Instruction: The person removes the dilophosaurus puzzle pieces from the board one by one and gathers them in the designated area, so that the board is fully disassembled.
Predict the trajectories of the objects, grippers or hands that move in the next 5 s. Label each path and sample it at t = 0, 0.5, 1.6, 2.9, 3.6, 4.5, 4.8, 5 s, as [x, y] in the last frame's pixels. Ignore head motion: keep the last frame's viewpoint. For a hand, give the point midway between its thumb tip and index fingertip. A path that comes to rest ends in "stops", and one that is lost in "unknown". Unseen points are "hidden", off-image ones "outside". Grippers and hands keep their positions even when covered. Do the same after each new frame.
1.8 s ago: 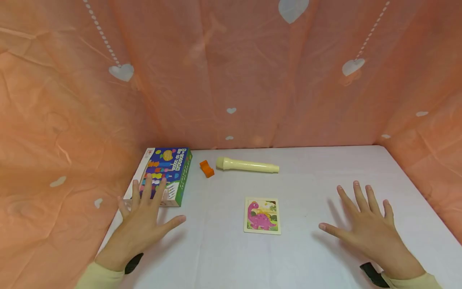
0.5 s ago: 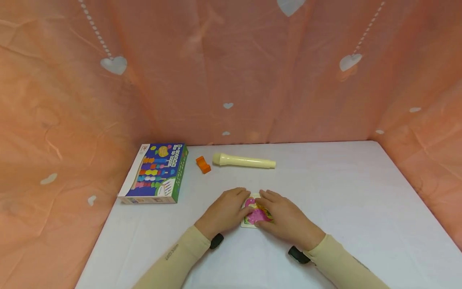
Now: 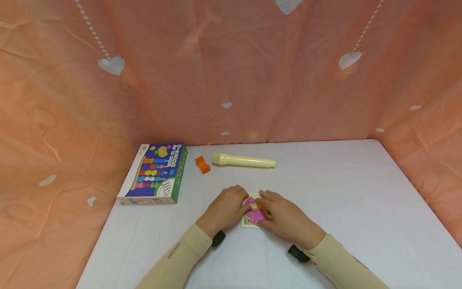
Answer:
puzzle piece with pink dinosaur head: [250, 201] [250, 201] [250, 200] [250, 198] [246, 199] [202, 197] stops
left hand: [247, 203] [246, 202] [246, 202] [248, 199] [241, 194] [198, 191] stops

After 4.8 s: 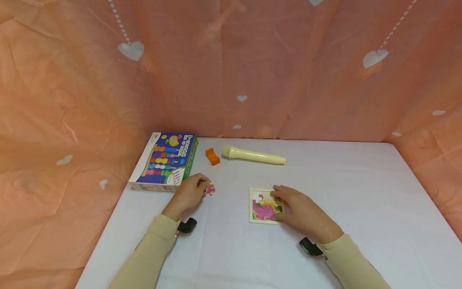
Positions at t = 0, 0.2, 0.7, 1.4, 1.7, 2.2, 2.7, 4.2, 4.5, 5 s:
cream sky puzzle piece: [266, 196] [266, 196] [266, 196] [266, 196] [266, 196] [268, 196] [268, 195] [248, 186] [225, 183] [224, 185]
left hand: [206, 183] [206, 183] [206, 182] [261, 196] [263, 197] [264, 197] [264, 196] [243, 182] [220, 179] [219, 181]

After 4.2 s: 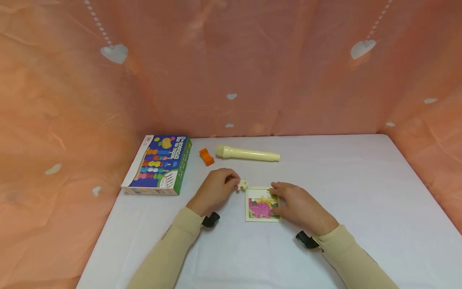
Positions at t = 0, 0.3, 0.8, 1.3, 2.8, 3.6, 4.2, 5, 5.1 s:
cream sky puzzle piece: [243, 185] [219, 183] stops
corner puzzle piece with dark foliage: [271, 194] [271, 194] [271, 194] [271, 194] [271, 194] [273, 194] [273, 195] [251, 183] [240, 182]
left hand: [237, 181] [214, 179] [213, 181] [213, 180] [268, 193] [269, 194] [270, 190] [247, 178] [237, 177]

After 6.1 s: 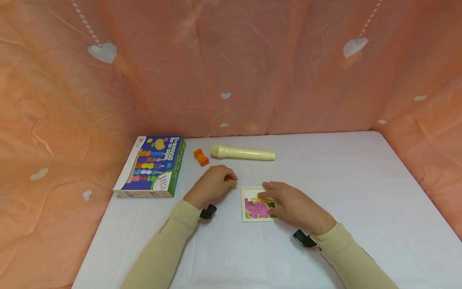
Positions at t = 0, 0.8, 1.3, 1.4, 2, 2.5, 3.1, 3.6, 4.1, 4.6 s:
pink and green puzzle piece: [250, 204] [250, 204] [251, 204] [250, 204] [251, 203] [250, 202] [240, 198] [202, 202] stops
left hand: [234, 183] [248, 204] [247, 205] [247, 205] [246, 203] [248, 200] [234, 195] [197, 199] [196, 200] [241, 196]

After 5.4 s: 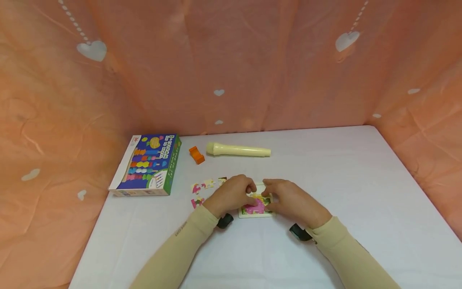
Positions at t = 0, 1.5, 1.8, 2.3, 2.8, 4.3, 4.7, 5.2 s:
pink and yellow puzzle piece: [257, 198] [249, 196] [229, 196] [210, 196] stops
left hand: [254, 199] [246, 188] [225, 187] [206, 188] [206, 189] [261, 199] stops

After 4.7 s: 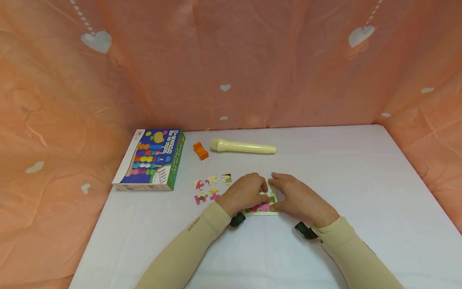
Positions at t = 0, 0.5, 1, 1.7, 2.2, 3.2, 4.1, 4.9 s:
green and yellow puzzle piece: [271, 197] [271, 196] [270, 195] [248, 190] [226, 190] hidden hidden hidden
left hand: [265, 198] [266, 195] [266, 192] [243, 184] [222, 186] [245, 202] [250, 206] [251, 201]

